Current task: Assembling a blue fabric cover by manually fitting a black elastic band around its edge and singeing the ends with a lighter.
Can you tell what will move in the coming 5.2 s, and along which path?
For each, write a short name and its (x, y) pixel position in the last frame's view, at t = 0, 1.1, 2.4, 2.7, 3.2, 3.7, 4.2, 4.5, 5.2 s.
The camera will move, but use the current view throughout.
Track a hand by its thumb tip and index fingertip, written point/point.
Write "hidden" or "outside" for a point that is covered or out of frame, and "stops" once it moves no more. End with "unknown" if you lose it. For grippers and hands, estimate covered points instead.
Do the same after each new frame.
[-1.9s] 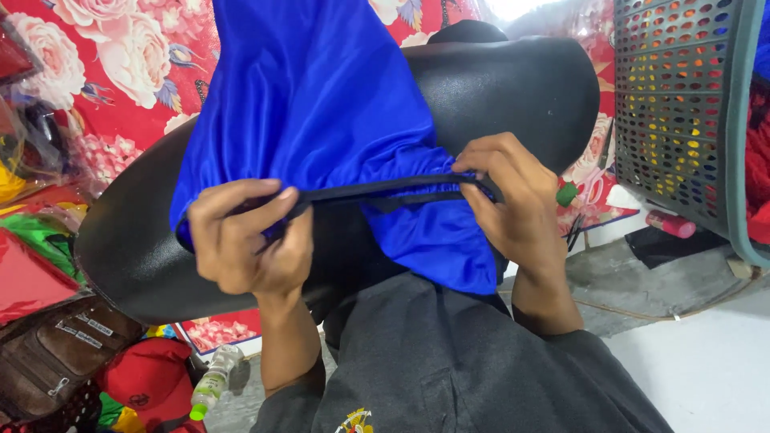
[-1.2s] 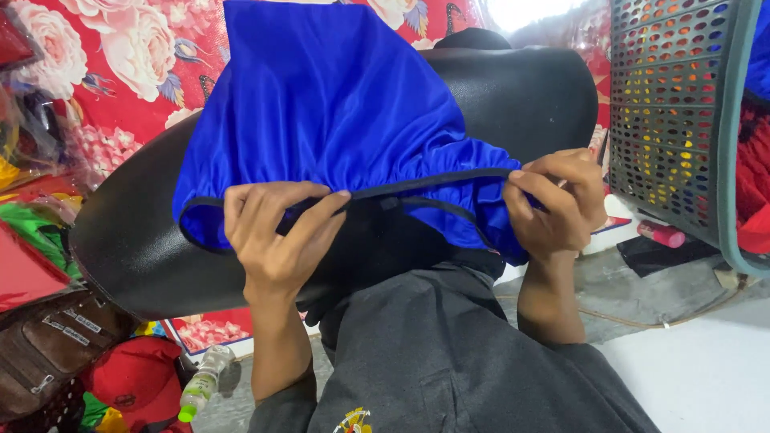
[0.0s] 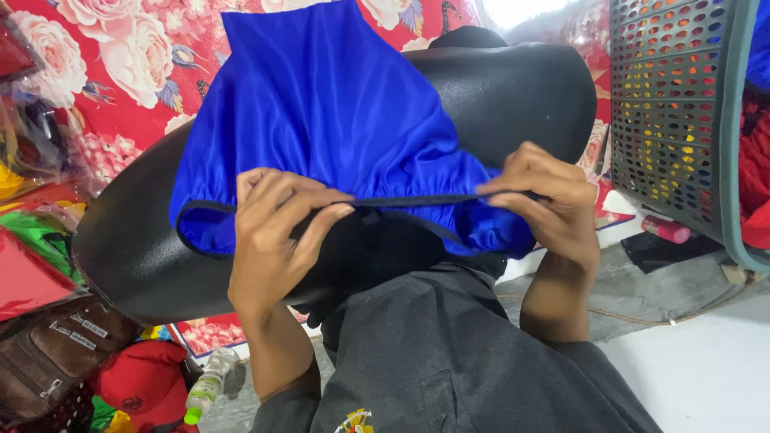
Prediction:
left hand: (349, 198)/(348, 198) (305, 179)/(324, 177) (307, 175)/(325, 181) (278, 177)/(296, 182) (290, 168)/(309, 184) (339, 185)/(339, 185) (340, 194)/(340, 185) (302, 183)/(313, 192) (415, 170)/(416, 181)
right hand: (488, 193)/(480, 188) (477, 169)/(471, 171) (535, 144)/(523, 155) (558, 133)/(548, 144) (537, 133)/(532, 146) (471, 166)/(466, 165) (490, 164)/(487, 177) (471, 175)/(472, 174) (497, 158)/(502, 175)

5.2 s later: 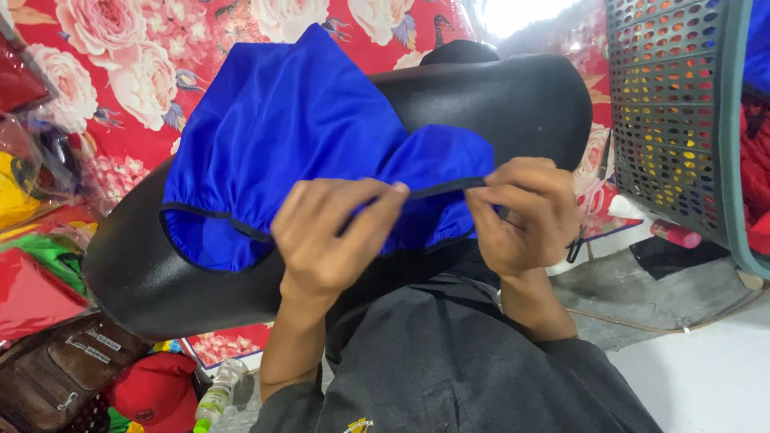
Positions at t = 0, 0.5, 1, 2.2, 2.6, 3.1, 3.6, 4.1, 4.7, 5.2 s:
blue fabric cover with black elastic edge: (310, 147) (325, 145) (321, 149) (318, 147) (316, 153) (316, 150) (307, 142) (311, 145) (354, 204) (329, 175)
left hand: (396, 189)/(396, 200) (297, 193)/(315, 199) (271, 194)/(271, 205) (281, 203)/(288, 216) (298, 228)/(314, 229) (387, 255)/(338, 246) (312, 191)/(307, 208) (285, 206)/(284, 221) (214, 267)/(204, 293) (201, 236)/(183, 237)
right hand: (481, 174)/(485, 191) (494, 180)/(508, 183) (519, 136)/(513, 161) (487, 154)/(486, 174) (467, 170)/(474, 180) (474, 181)/(482, 201) (427, 174)/(433, 189) (513, 135)/(493, 152) (452, 202)/(457, 216) (339, 183)/(336, 195)

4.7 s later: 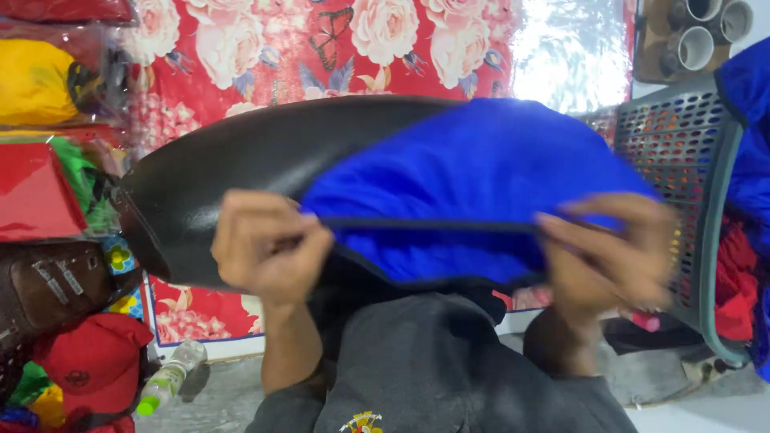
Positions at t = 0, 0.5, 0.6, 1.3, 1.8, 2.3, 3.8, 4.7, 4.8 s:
blue fabric cover with black elastic edge: (475, 186) (451, 160) (454, 160) (461, 162) (457, 166) (461, 153) (472, 156) (478, 154) (479, 154)
left hand: (326, 209)/(320, 226) (303, 183)/(306, 174) (308, 174)/(319, 175) (269, 180)/(262, 190) (262, 177)/(270, 196) (308, 202)/(311, 195) (326, 170)/(336, 185) (382, 201)/(381, 198) (386, 194)/(380, 197)
right hand: (541, 211)/(547, 222) (443, 174)/(442, 181) (454, 173)/(451, 180) (532, 153)/(532, 175) (457, 166)/(454, 181) (422, 197)/(417, 188) (499, 204)/(489, 210) (503, 201)/(499, 190) (493, 211)/(487, 196)

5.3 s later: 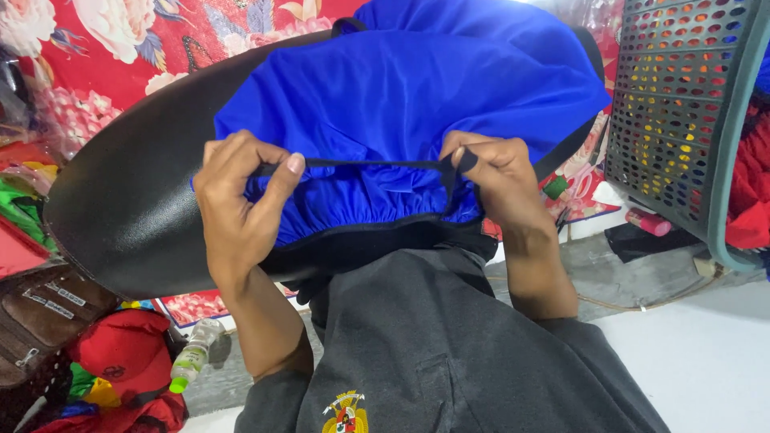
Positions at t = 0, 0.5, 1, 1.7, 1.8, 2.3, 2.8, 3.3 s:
blue fabric cover with black elastic edge: (409, 108) (404, 114) (402, 111) (397, 112) (403, 112) (424, 109) (425, 108) (437, 121)
left hand: (299, 153)/(294, 174) (286, 132)/(282, 156) (286, 127)/(282, 153) (446, 195)/(427, 145) (452, 197)/(434, 159) (459, 195)/(444, 177) (470, 180)/(452, 174) (446, 165)/(424, 161)
right hand: (450, 155)/(445, 187) (471, 152)/(454, 179) (468, 160)/(450, 189) (466, 148)/(433, 157) (468, 149)/(456, 178) (469, 151)/(464, 153) (447, 161)/(460, 154) (596, 164)/(599, 167)

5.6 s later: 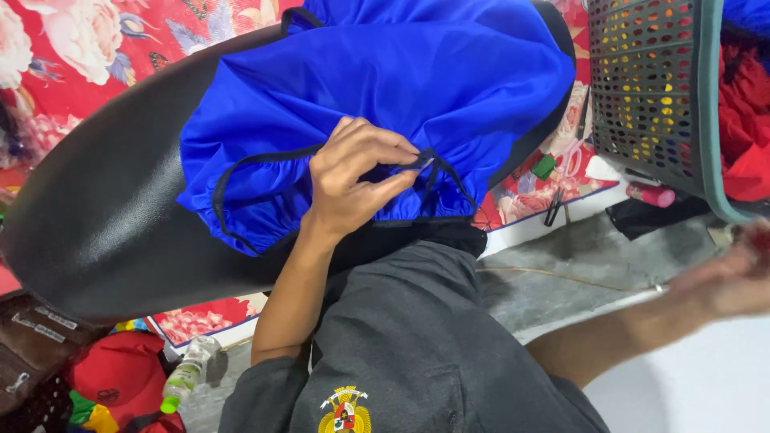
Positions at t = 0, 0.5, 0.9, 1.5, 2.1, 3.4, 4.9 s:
blue fabric cover with black elastic edge: (367, 108) (344, 98) (347, 96) (352, 100) (349, 100) (363, 96) (385, 96)
small lighter: (756, 247) (449, 170) (437, 160) (439, 163) (457, 156) (534, 170) hidden
left hand: (423, 160)/(409, 162) (406, 144)/(408, 151) (398, 140)/(407, 148) (404, 144)/(405, 148) (401, 140)/(409, 144) (398, 150)/(394, 148) (373, 164)/(392, 141)
right hand: outside (453, 153)/(435, 185) (448, 137)/(423, 177) (443, 140)/(428, 182) (476, 129)/(435, 160) (549, 150)/(555, 152) (426, 173)/(424, 162)

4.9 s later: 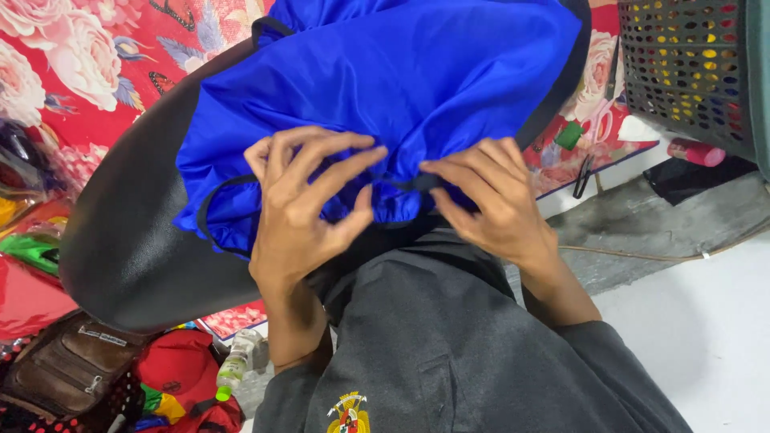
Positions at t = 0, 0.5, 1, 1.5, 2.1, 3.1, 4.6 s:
blue fabric cover with black elastic edge: (373, 102) (355, 108) (328, 109) (313, 103) (326, 107) (318, 93) (297, 132)
left hand: (369, 179)/(384, 156) (304, 191)/(305, 210) (231, 211)/(236, 215) (310, 186)/(309, 207) (233, 206)/(246, 215) (318, 205)/(321, 204) (315, 213)/(320, 221)
right hand: (430, 177)/(426, 166) (440, 158)/(434, 175) (407, 158)/(409, 172) (418, 160)/(438, 166) (453, 149)/(452, 163) (416, 162)/(422, 150) (469, 134)/(457, 156)

